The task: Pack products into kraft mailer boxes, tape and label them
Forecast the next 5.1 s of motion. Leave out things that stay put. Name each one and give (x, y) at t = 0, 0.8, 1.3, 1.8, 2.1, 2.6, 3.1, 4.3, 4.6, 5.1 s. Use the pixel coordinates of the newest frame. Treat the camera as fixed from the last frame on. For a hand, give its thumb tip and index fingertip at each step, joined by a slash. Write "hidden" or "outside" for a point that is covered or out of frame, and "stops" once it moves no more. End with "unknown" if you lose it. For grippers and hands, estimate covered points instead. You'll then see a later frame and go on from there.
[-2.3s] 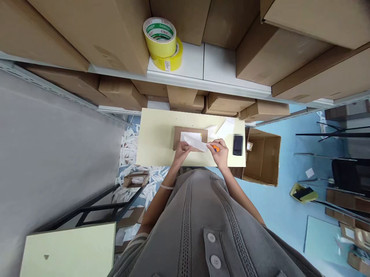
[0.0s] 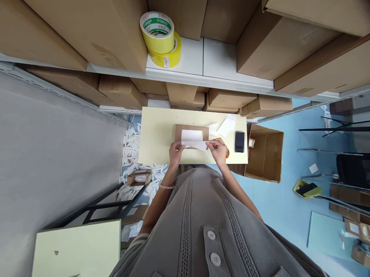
white shipping label: (194, 145) (193, 137) stops
left hand: (185, 145)/(182, 145) (185, 140)/(181, 138) (185, 139)/(181, 137) (184, 139)/(182, 136) (184, 139)/(182, 137) (184, 140)/(183, 138) (183, 140)/(182, 139) (181, 141)/(184, 131) stops
right hand: (207, 142)/(206, 143) (203, 131)/(203, 133) (202, 130)/(201, 131) (203, 131)/(202, 130) (203, 130)/(205, 131) (202, 134)/(208, 133) (203, 142)/(208, 138) (200, 138)/(206, 137) (209, 132)/(214, 132) (215, 126)/(216, 127)

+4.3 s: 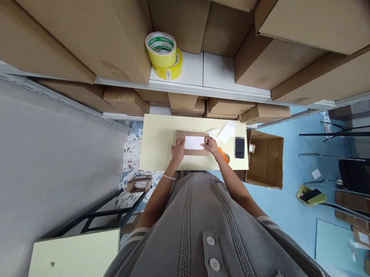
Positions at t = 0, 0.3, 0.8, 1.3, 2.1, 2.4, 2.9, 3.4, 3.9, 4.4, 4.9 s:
white label backing paper: (213, 133) (213, 135) (213, 133) (205, 153) (172, 211) (148, 242) outside outside hidden hidden hidden
left hand: (182, 148)/(185, 138) (181, 148)/(185, 138) (181, 147)/(184, 136) (207, 150)/(212, 142) (157, 215)/(161, 212) outside/(130, 273) outside unknown
right hand: (200, 145)/(206, 143) (210, 139)/(214, 138) (215, 133)/(216, 134) (206, 153)/(204, 153) (160, 211)/(169, 208) (126, 261)/(137, 248) outside outside outside/(78, 275) (185, 207)/(186, 196) (217, 166)/(217, 162)

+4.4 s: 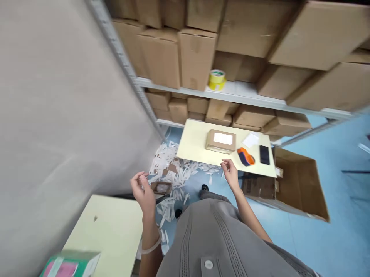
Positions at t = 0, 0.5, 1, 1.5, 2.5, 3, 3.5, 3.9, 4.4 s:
kraft mailer box: (221, 141) (221, 141) (216, 144) (225, 144) (294, 185) (280, 180) stops
white shipping label: (223, 138) (223, 138) (219, 143) (227, 143) (295, 185) (279, 180) stops
left hand: (142, 177)/(143, 173) (210, 144)/(206, 144) (214, 134)/(210, 136) (232, 135)/(227, 139) (320, 177)/(307, 174) (275, 163)/(265, 167) unknown
right hand: (223, 163)/(222, 161) (246, 151)/(245, 152) (232, 141)/(233, 142) (256, 137)/(259, 136) (368, 192)/outside (294, 169)/(291, 165) (278, 174)/(271, 171) (215, 246)/(208, 235) outside

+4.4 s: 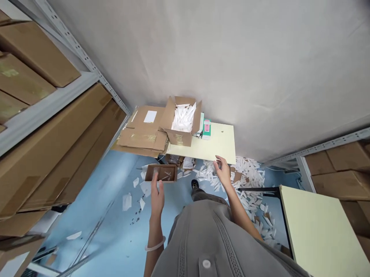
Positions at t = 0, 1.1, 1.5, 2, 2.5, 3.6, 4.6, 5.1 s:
green and white product carton: (201, 123) (202, 116) (212, 112) (243, 129) (329, 217) outside outside outside
left hand: (161, 181)/(157, 173) (179, 104)/(181, 105) (195, 106)/(198, 106) (235, 137)/(234, 130) (308, 219)/(299, 198) outside outside outside
right hand: (215, 162)/(215, 157) (197, 122)/(200, 118) (209, 122)/(218, 115) (236, 142)/(250, 134) (302, 219)/(328, 224) outside outside outside

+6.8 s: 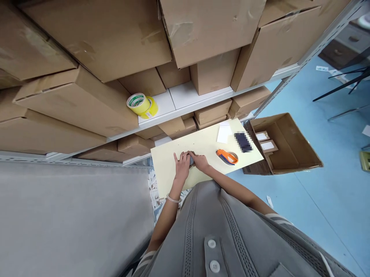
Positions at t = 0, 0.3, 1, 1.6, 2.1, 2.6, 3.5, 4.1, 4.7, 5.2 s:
pale blue bottle: (191, 159) (191, 160) (185, 159) (165, 142) (194, 139) (203, 141) (202, 137) (207, 137) (201, 137) (199, 136)
left hand: (186, 164)/(192, 155) (189, 166)/(191, 155) (186, 165)/(186, 153) (151, 157)/(157, 150) (191, 155)/(196, 150) (210, 159)/(195, 156) unknown
right hand: (195, 164)/(189, 153) (196, 169)/(187, 153) (192, 168)/(188, 152) (184, 157)/(183, 143) (196, 152)/(193, 147) (200, 150)/(200, 143) (206, 144)/(199, 140) (207, 142)/(204, 136) (208, 140)/(200, 135) (224, 107)/(216, 116)

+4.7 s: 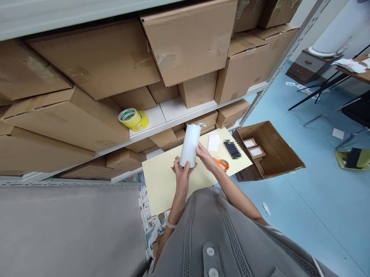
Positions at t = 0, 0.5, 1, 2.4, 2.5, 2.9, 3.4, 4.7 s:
pale blue bottle: (190, 145) (188, 146) (195, 132) (360, 246) (364, 259) (365, 275) (335, 211) (150, 154)
left hand: (188, 162)/(184, 159) (187, 158)/(176, 152) (186, 141)/(174, 124) (341, 221)/outside (352, 234)/outside (349, 244)/(349, 228) (304, 207)/(317, 188) (123, 173)/(123, 162)
right hand: (196, 148)/(189, 145) (209, 118)/(203, 126) (218, 115)/(214, 123) outside outside outside outside/(357, 236) (175, 131)/(167, 120)

